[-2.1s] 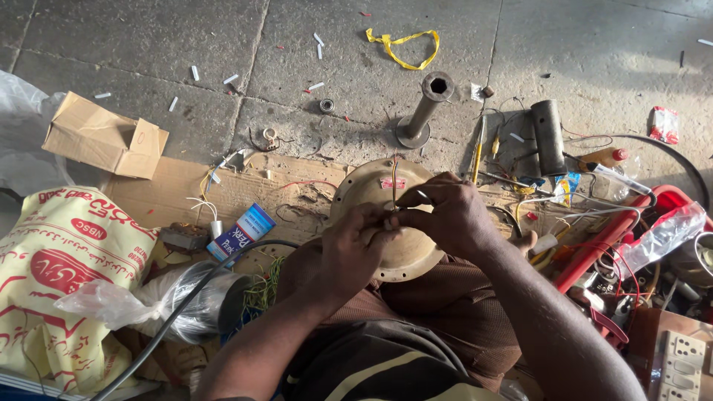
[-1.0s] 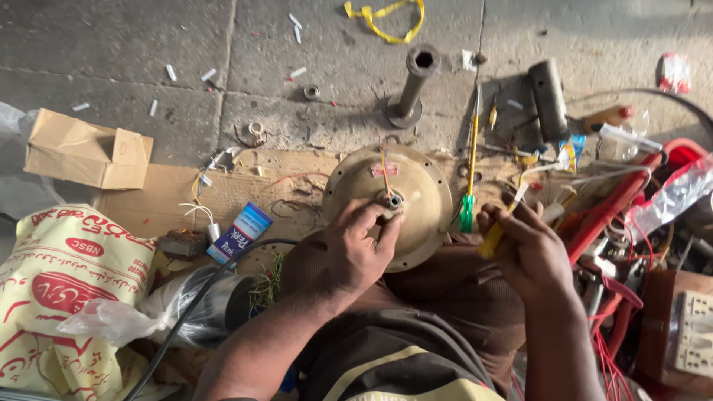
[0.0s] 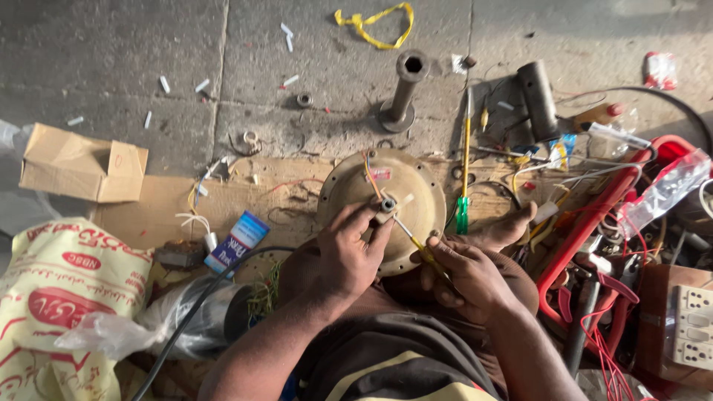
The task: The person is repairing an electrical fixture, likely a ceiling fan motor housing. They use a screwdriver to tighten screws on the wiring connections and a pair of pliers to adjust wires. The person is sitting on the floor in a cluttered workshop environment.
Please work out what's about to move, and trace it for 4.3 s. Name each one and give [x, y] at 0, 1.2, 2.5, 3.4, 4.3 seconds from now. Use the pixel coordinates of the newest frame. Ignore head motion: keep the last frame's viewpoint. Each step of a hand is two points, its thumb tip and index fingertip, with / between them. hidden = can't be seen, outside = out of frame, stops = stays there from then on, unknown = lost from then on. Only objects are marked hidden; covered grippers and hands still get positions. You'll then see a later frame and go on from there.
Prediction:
small yellow-handled screwdriver: [420, 245] [413, 220] [417, 234] [420, 243] [541, 276]
round beige fan motor housing with wires: [382, 212] [376, 196] [384, 205] [384, 216] [421, 245]
left hand: [389, 219]/[383, 201] [384, 201]/[376, 188] [392, 208]/[381, 203] [393, 219]/[385, 214] [235, 254]/[217, 253]
right hand: [430, 242]/[418, 250] [413, 226]/[419, 209] [429, 234]/[427, 237] [432, 254]/[431, 249] [518, 273]/[519, 270]

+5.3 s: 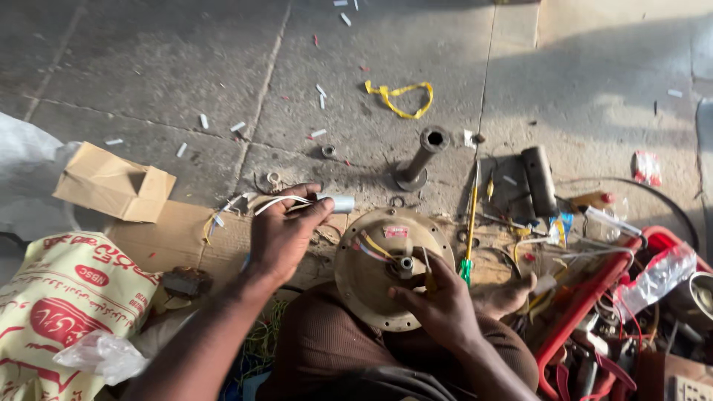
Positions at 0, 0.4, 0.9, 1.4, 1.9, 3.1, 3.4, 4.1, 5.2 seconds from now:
small yellow-handled screwdriver: [429, 276] [428, 252] [429, 255] [454, 266] [453, 265] [414, 281] [408, 282] [447, 304] [442, 315]
white cylindrical capacitor with leads: [336, 204] [372, 236] [393, 229] [387, 233] [388, 238] [380, 234] [377, 234] [392, 242] [384, 255]
round beige fan motor housing with wires: [394, 268] [393, 253] [393, 254] [394, 260] stops
left hand: [324, 206]/[317, 192] [366, 237]/[362, 224] [378, 236]/[375, 244] [334, 265]/[334, 253] [347, 258]/[344, 249] [344, 246]/[350, 242] [350, 245]/[349, 239] [407, 279]/[408, 270] [409, 298]/[405, 292]
right hand: [396, 291]/[411, 249] [406, 255]/[406, 237] [406, 255]/[407, 238] [420, 260]/[420, 249] [422, 265]/[418, 259] [393, 291]/[393, 288] [389, 294]/[389, 290] [419, 303]/[419, 294] [420, 308]/[432, 299]

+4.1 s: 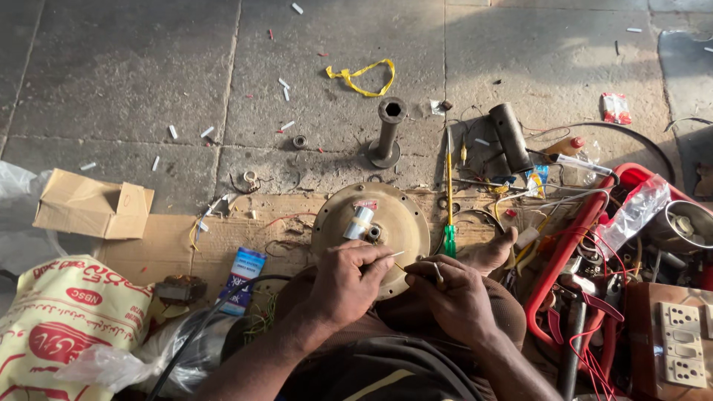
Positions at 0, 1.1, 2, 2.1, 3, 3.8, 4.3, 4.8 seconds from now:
small yellow-handled screwdriver: [439, 276] [437, 288] hidden hidden hidden [446, 307] [443, 304] [451, 304]
white cylindrical capacitor with leads: [359, 222] [363, 236] stops
left hand: [394, 258]/[395, 249] [402, 277]/[398, 272] [407, 272]/[406, 261] [407, 270]/[406, 260] [407, 265]/[407, 257] [408, 278]/[410, 267] [410, 278]/[417, 269] [415, 276]/[419, 264]
right hand: [411, 280]/[411, 271] [415, 285]/[425, 274] [431, 229]/[441, 233] [429, 225]/[436, 230] unknown

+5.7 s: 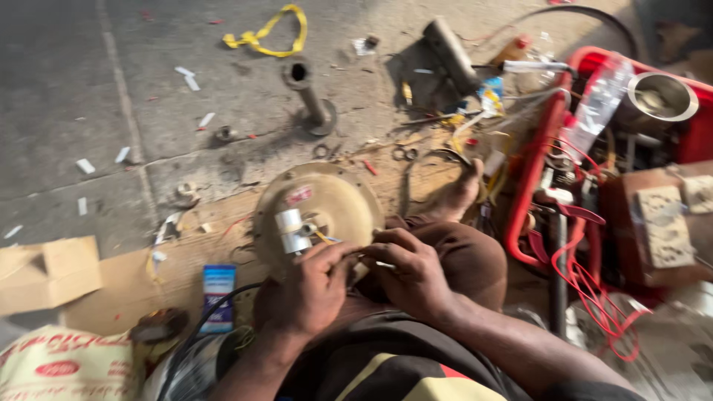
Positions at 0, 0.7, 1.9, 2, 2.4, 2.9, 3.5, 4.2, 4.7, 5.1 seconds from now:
small yellow-handled screwdriver: hidden hidden [403, 198] [400, 185] [424, 233] [428, 254] [427, 244] [431, 241] [429, 248] [430, 251]
left hand: [346, 261]/[355, 245] [369, 247]/[375, 235] [329, 280]/[337, 267] [338, 282]/[351, 269] [372, 255]/[372, 238] [378, 250]/[378, 240] [391, 242]/[391, 236] [390, 235]/[375, 234] stops
right hand: [370, 262]/[366, 249] [389, 236]/[396, 249] [374, 212]/[382, 210] [378, 205]/[387, 209] [393, 244]/[391, 238] [397, 249]/[393, 238] [404, 233]/[409, 221] [410, 233]/[399, 218] [406, 231]/[403, 235] [404, 243]/[399, 232]

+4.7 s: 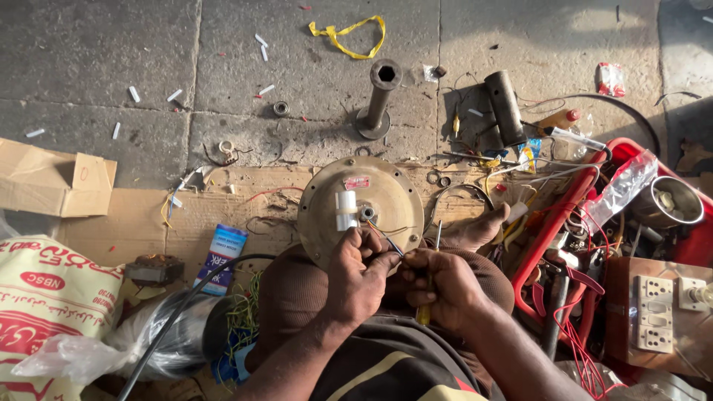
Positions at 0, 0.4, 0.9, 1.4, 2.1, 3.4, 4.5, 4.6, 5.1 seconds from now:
small yellow-handled screwdriver: [430, 278] [435, 280] [443, 268] [423, 279] [426, 275] [440, 247] [422, 177] stops
red-handled wire-cutting pliers: [561, 272] [561, 272] [561, 272] [561, 272] [561, 272] [561, 272] [536, 311] [529, 301] [465, 287]
left hand: [397, 256]/[379, 252] [398, 256]/[383, 252] [397, 261]/[402, 257] [375, 270]/[395, 254] [393, 265]/[395, 255] [372, 287]/[371, 276] [392, 255]/[389, 249] [394, 247]/[393, 242] [396, 240]/[401, 237]
right hand: [413, 256]/[408, 258] [412, 266]/[412, 254] [412, 276]/[416, 250] [405, 265]/[398, 266] [414, 253]/[407, 262] [428, 211]/[422, 227] [543, 346]/[547, 330] [516, 326]/[525, 311] [449, 299]/[464, 261]

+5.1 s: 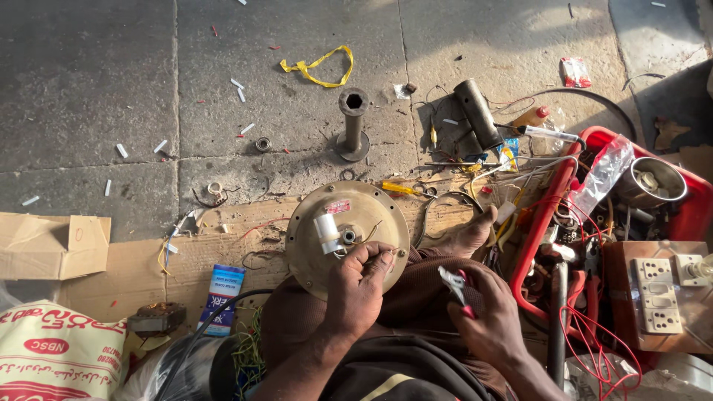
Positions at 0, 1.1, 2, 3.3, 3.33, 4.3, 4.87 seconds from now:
red-handled wire-cutting pliers: [460, 293] [426, 266] [431, 261] [476, 256] [478, 254] [476, 313] [476, 313]
left hand: [390, 255]/[395, 251] [402, 249]/[408, 246] [401, 243]/[395, 223] [401, 238]/[406, 227] [401, 238]/[406, 228] [388, 272]/[393, 256] [395, 261]/[397, 254]
right hand: [452, 307]/[462, 266] [421, 279]/[427, 266] [426, 278]/[435, 231] [469, 244]/[454, 243] [466, 245]/[463, 240] [409, 269]/[405, 255] [434, 237]/[428, 227]

